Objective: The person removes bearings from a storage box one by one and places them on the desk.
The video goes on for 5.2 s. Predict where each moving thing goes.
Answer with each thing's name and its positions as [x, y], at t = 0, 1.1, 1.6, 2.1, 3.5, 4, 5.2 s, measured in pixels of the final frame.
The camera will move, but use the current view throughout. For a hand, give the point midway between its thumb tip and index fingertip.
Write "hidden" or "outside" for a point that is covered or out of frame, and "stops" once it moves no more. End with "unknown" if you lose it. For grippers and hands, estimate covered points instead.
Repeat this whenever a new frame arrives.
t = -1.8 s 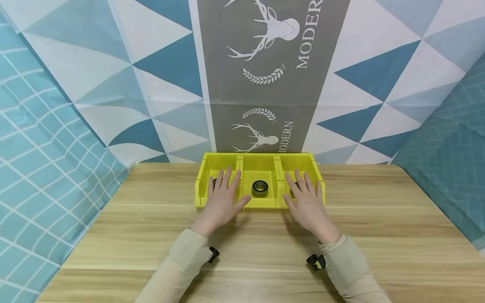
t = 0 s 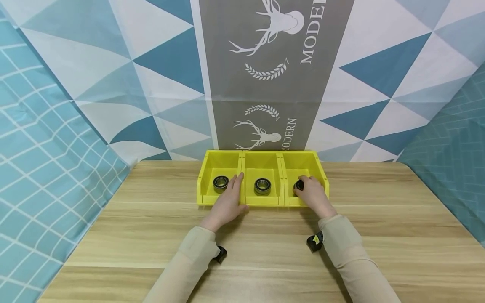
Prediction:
black and silver ring bearing: [300, 185] [302, 183] [306, 184] [309, 186] [318, 197] [322, 203] [334, 215]
right hand: [294, 184] [295, 183] [298, 185] [301, 186] [310, 196] [315, 204] [327, 218]

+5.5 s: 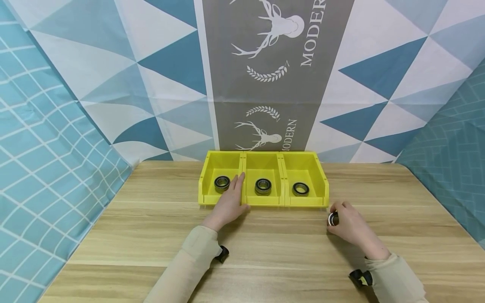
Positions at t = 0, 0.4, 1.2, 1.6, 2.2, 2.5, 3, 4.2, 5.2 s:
right hand: [328, 223] [329, 226] [327, 226] [320, 207] [300, 187] [295, 186] [294, 185] [292, 189] [292, 185]

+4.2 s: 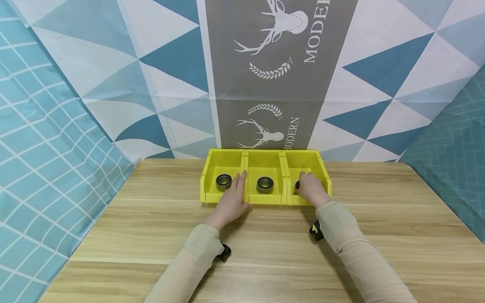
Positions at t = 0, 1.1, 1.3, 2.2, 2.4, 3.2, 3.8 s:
black and silver ring bearing: [299, 185] [300, 182] [300, 181] [307, 183] [309, 185] [312, 198] [312, 211]
right hand: [294, 187] [294, 183] [294, 181] [299, 184] [300, 187] [304, 201] [303, 214]

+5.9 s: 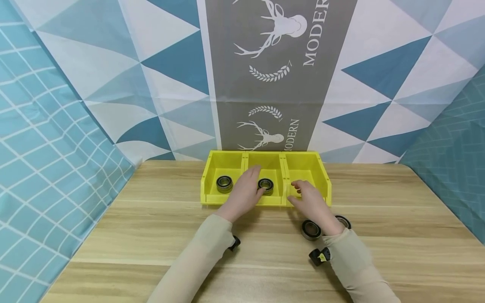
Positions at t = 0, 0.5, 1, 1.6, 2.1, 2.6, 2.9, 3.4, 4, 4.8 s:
black and silver ring bearing: [265, 184] [265, 184] [270, 184] [270, 184] [270, 184] [270, 182] [270, 181] [271, 183] [276, 192] [278, 221]
left hand: [258, 178] [272, 183] [270, 186] [269, 187] [268, 187] [269, 185] [270, 183] [272, 185] [277, 194] [278, 222]

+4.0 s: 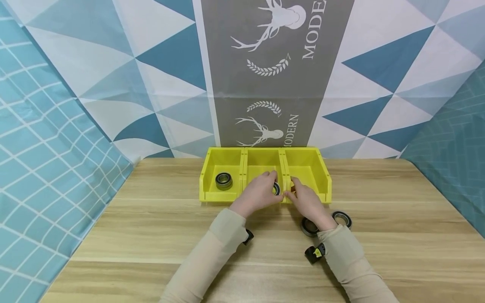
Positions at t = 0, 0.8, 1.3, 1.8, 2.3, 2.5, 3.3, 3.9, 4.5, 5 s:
black and silver ring bearing: [275, 189] [277, 218] [281, 229] [281, 233] [283, 236] [283, 237] [284, 238] [277, 236] stops
left hand: [277, 190] [278, 220] [279, 234] [279, 239] [281, 244] [282, 243] [282, 243] [279, 216] [268, 182] [267, 181]

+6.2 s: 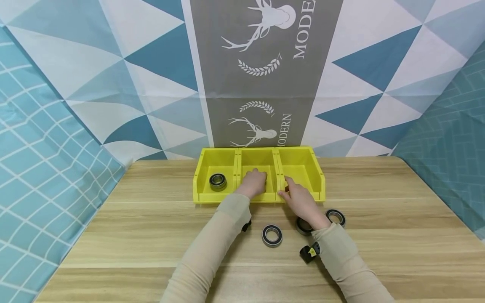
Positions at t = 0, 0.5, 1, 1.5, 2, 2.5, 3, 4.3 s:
black and silver ring bearing: [265, 183] [265, 182] [265, 181] [265, 174] [266, 176] [263, 187] [263, 203] [261, 222]
left hand: [260, 183] [260, 181] [262, 177] [263, 171] [264, 178] [264, 192] [262, 207] [258, 229]

